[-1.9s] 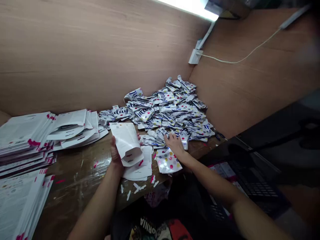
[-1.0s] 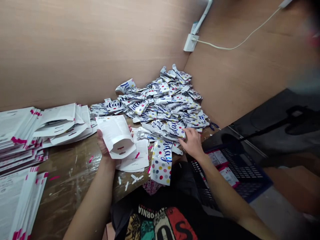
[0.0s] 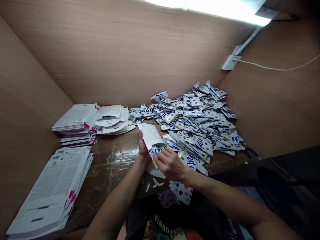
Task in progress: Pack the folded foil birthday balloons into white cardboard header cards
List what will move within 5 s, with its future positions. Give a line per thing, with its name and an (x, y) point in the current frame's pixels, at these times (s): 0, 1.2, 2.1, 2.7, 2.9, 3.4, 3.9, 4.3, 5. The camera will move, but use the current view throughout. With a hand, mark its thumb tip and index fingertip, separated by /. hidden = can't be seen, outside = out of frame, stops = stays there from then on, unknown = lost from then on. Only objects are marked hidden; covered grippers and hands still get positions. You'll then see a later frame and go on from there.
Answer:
white cardboard header card: (151, 137) (108, 116) (108, 116) (108, 116) (108, 116) (108, 116) (108, 116) (108, 116) hidden
white cardboard header card: (155, 170) (155, 170) (158, 152) (163, 147) (164, 140) (160, 141) (140, 148) (119, 113) (109, 118)
folded polka-dot foil birthday balloon: hidden hidden (201, 144) (207, 148) (194, 152) (182, 160) (148, 155) hidden hidden
left hand: (141, 131)/(158, 131) (158, 141)/(153, 140) (147, 146)/(172, 140) (156, 140)/(170, 135) (164, 138)/(177, 134) (161, 141)/(173, 137) (129, 148)/(146, 138) (136, 147)/(137, 143) (150, 160)/(145, 152)
right hand: (157, 158)/(153, 156) (128, 129)/(125, 125) (182, 161)/(179, 166) (219, 149)/(213, 141) (200, 164)/(192, 160) (181, 169)/(172, 161) (141, 187)/(139, 163) (121, 129)/(122, 128) (88, 139)/(90, 134)

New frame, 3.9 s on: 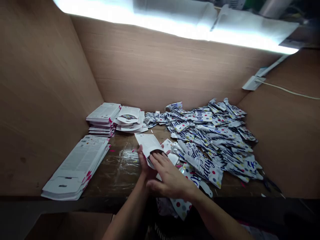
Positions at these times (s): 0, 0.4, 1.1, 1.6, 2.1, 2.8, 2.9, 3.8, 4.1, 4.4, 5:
white cardboard header card: (150, 148) (138, 114) (129, 116) (131, 115) (131, 115) (131, 115) (131, 115) (131, 115) (131, 115) (131, 115) hidden
white cardboard header card: (171, 159) (171, 159) (171, 159) (172, 158) (172, 154) (174, 160) (168, 157) (162, 145) (158, 145) (154, 148) (126, 112)
folded polka-dot foil birthday balloon: hidden hidden hidden hidden hidden (214, 166) (210, 164) (187, 165) (180, 165) (166, 163) hidden
left hand: (142, 144)/(157, 139) (147, 145)/(148, 143) (157, 162)/(153, 153) (163, 160)/(157, 151) (158, 157)/(157, 154) (162, 154)/(181, 152) (159, 152)/(179, 151) (168, 147)/(176, 144) (162, 148)/(172, 145) (147, 148)/(164, 146) (181, 178)/(175, 168)
right hand: (146, 180)/(147, 160) (138, 127)/(138, 127) (112, 130)/(113, 126) (180, 152)/(176, 155) (176, 172)/(172, 162) (192, 178)/(189, 177) (199, 179)/(201, 165) (195, 178)/(184, 163) (177, 175)/(170, 161) (158, 181)/(155, 167) (123, 146)/(118, 138)

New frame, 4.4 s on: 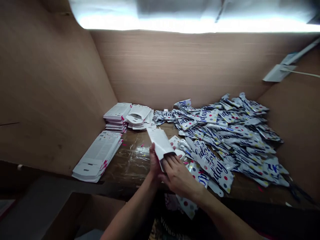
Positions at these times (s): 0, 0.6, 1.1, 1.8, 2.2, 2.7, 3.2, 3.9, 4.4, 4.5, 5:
white cardboard header card: (161, 145) (135, 111) (135, 111) (135, 111) (135, 111) (135, 111) (135, 111) (135, 111) (135, 111) (135, 111) hidden
white cardboard header card: hidden (162, 159) (179, 160) (166, 156) (168, 164) (166, 157) (176, 154) (163, 147) (152, 146) (147, 150) (130, 113)
folded polka-dot foil birthday balloon: hidden hidden (217, 163) (217, 163) (217, 163) (217, 163) (220, 164) (175, 163) (157, 161) (152, 158) hidden
left hand: (152, 143)/(169, 142) (186, 174)/(181, 164) (180, 157)/(174, 153) (163, 156)/(160, 152) (155, 155)/(175, 153) (157, 150)/(174, 147) (167, 145)/(182, 145) (157, 143)/(174, 143) (142, 144)/(158, 141) (138, 145)/(155, 141) (149, 154)/(149, 151)
right hand: (161, 173)/(159, 161) (130, 140)/(127, 133) (210, 190)/(206, 184) (190, 177)/(190, 167) (181, 184)/(179, 180) (193, 173)/(191, 175) (229, 179)/(224, 169) (175, 175)/(167, 163) (157, 170)/(150, 159) (149, 177)/(147, 159) (134, 114)/(136, 114)

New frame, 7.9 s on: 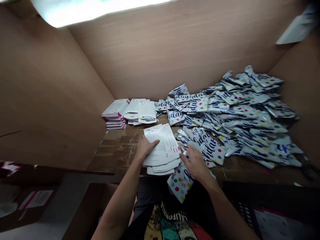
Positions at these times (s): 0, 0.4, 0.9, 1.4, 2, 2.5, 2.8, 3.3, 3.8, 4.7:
white cardboard header card: hidden (157, 142) (153, 146) (162, 148) (161, 144) (186, 136) (186, 136) (186, 136) (186, 136) (174, 138)
folded polka-dot foil birthday balloon: (182, 180) (182, 180) (182, 180) (182, 180) (182, 180) (202, 168) (200, 155) (207, 162) (211, 164) (183, 133)
left hand: (157, 141)/(147, 137) (151, 137)/(150, 136) (144, 135)/(143, 139) (147, 142)/(166, 143) (147, 139)/(165, 136) (185, 150)/(185, 140) (197, 141)/(195, 138) (195, 138)/(189, 137) (205, 158)/(203, 152) (171, 141)/(166, 140)
right hand: (182, 153)/(185, 146) (172, 149)/(175, 142) (169, 157)/(171, 147) (175, 157)/(173, 156) (192, 158)/(194, 151) (204, 156)/(203, 155) (216, 154)/(208, 137) (207, 148)/(203, 143) (212, 161)/(208, 153) (181, 130)/(183, 129)

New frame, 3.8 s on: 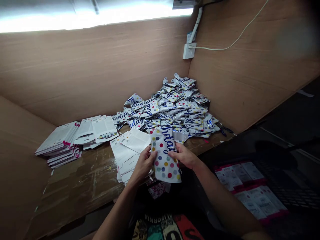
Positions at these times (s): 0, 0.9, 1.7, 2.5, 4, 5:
white cardboard header card: (137, 141) (136, 147) (125, 148) (107, 150) (113, 144) (116, 146)
folded polka-dot foil birthday balloon: (165, 155) (143, 138) (138, 137) (149, 154) (140, 153) (140, 158)
left hand: (161, 152)/(161, 148) (135, 150)/(132, 151) (117, 148)/(135, 138) (95, 156)/(123, 138) (115, 157)/(129, 142) (112, 147)/(130, 139)
right hand: (168, 153)/(165, 147) (141, 137)/(143, 135) (136, 136)/(139, 133) (149, 155)/(145, 151) (139, 150)/(135, 147) (137, 160)/(130, 161)

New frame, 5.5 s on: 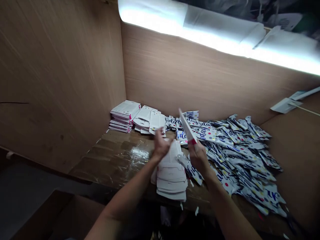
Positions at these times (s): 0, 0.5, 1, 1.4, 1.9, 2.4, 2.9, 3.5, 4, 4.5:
white cardboard header card: (187, 127) (155, 116) (142, 117) (146, 119) (145, 116) (149, 115) stops
white cardboard header card: (171, 160) (171, 160) (171, 160) (171, 160) (171, 160) (170, 158) (169, 159) (170, 155) (180, 165) (192, 165)
left hand: (172, 135)/(165, 130) (153, 130)/(149, 126) (140, 126)/(139, 125) (144, 129)/(143, 133) (146, 127)/(144, 133) (164, 146)/(160, 147) (162, 151)/(159, 154) (167, 152)/(160, 158) (184, 162)/(194, 164) (198, 159)/(202, 159)
right hand: (188, 141)/(183, 142) (157, 126)/(156, 123) (141, 119)/(144, 114) (143, 120)/(148, 115) (155, 117)/(156, 113) (178, 169)/(185, 157) (176, 174)/(183, 162) (180, 172)/(185, 160) (203, 182)/(193, 176) (232, 186)/(231, 188)

